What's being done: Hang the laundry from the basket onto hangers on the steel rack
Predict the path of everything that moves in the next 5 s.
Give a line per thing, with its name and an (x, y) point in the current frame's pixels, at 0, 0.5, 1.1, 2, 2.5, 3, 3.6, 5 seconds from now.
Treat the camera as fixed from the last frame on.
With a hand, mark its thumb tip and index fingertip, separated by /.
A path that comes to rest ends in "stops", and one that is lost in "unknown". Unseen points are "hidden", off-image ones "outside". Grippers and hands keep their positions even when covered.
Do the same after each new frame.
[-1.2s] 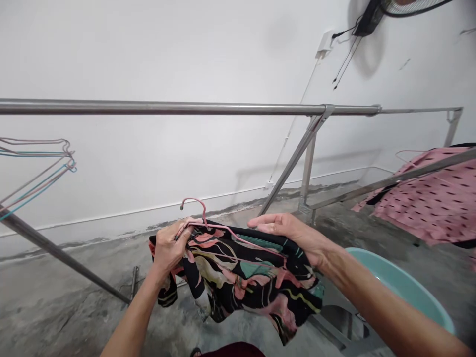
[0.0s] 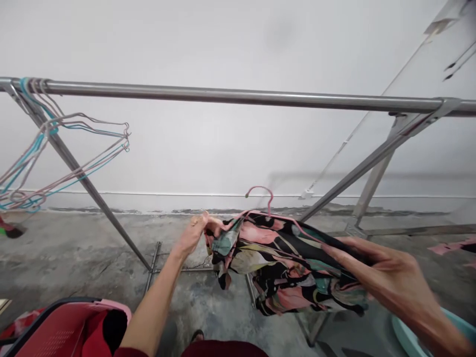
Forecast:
black floral shirt: (279, 263) (294, 269) (287, 267) (295, 259) (305, 244) (353, 246) (341, 240) (294, 247)
pink wire hanger: (269, 215) (299, 204) (345, 211) (301, 189) (317, 169) (397, 126) (336, 156) (320, 163)
left hand: (213, 213)/(224, 225) (217, 212)/(214, 223) (209, 209)/(205, 222) (259, 199)/(250, 208) (280, 176)/(263, 185) (272, 158)/(267, 160) (265, 220)/(255, 230) (226, 191)/(227, 195)
right hand: (325, 248)/(322, 244) (357, 245)/(348, 246) (354, 231)/(357, 247) (401, 229)/(375, 217) (417, 235)/(389, 226) outside outside/(471, 199) unknown

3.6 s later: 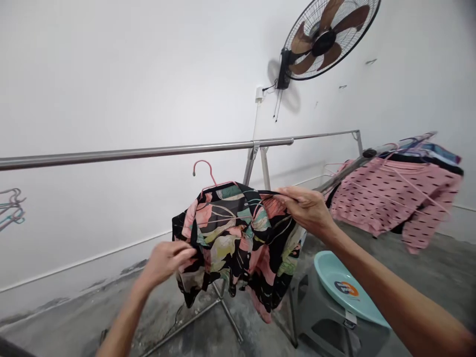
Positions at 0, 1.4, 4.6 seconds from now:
black floral shirt: (237, 243) (216, 263) hidden
left hand: (190, 249)/(187, 261) (151, 235)/(156, 238) unknown

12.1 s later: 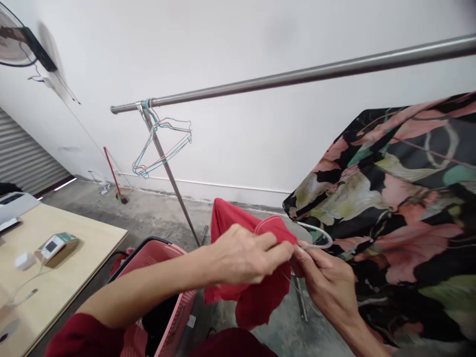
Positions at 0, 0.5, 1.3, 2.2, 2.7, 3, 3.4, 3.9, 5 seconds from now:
red collared jacket: (249, 268) (251, 226) (232, 224) (265, 238) (250, 227) (252, 234) (239, 244) (226, 253) (235, 261)
white wire hanger: (286, 230) (277, 213) (261, 181) (227, 194) (234, 194) (212, 195) (225, 208) (232, 214) (268, 208)
left hand: (271, 255)/(285, 246) (281, 240)/(302, 216) (238, 168)/(241, 163) (208, 191)/(212, 185) (213, 192)/(219, 186) (196, 193)/(198, 191) (205, 205)/(211, 201) (211, 213)/(218, 207) (176, 228)/(180, 229)

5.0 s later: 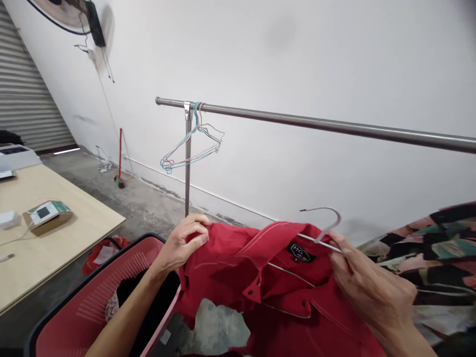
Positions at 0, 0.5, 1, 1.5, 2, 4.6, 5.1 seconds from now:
red collared jacket: (275, 293) (265, 283) (272, 290) (279, 301) (262, 268) (319, 277) (319, 273)
white wire hanger: (316, 245) (306, 246) (296, 248) (287, 249) (266, 209) (358, 230) (365, 227)
left hand: (206, 235)/(208, 237) (203, 221)/(206, 230) (207, 220)/(204, 230) (256, 246)/(257, 234) (245, 214)/(235, 220) (228, 210)/(227, 223) (222, 213)/(226, 215)

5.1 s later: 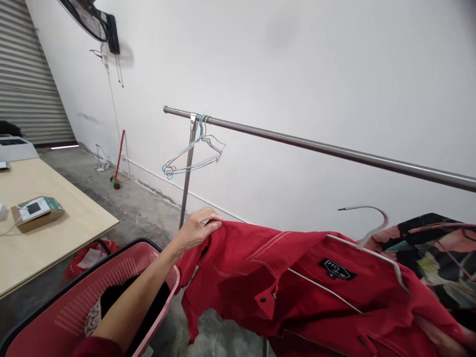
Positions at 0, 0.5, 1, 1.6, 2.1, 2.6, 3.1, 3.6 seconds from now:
red collared jacket: (312, 293) (297, 301) (272, 281) (275, 278) (258, 274) (266, 280) (267, 278) (270, 277)
white wire hanger: (357, 250) (312, 240) (285, 227) (277, 216) (273, 227) (268, 219) (271, 223) (276, 232)
left hand: (220, 224)/(223, 226) (240, 234)/(241, 228) (242, 223)/(237, 224) (231, 218)/(227, 217) (230, 221)/(225, 221) (224, 223)/(221, 221) (225, 222)/(222, 220) (223, 227)/(222, 225)

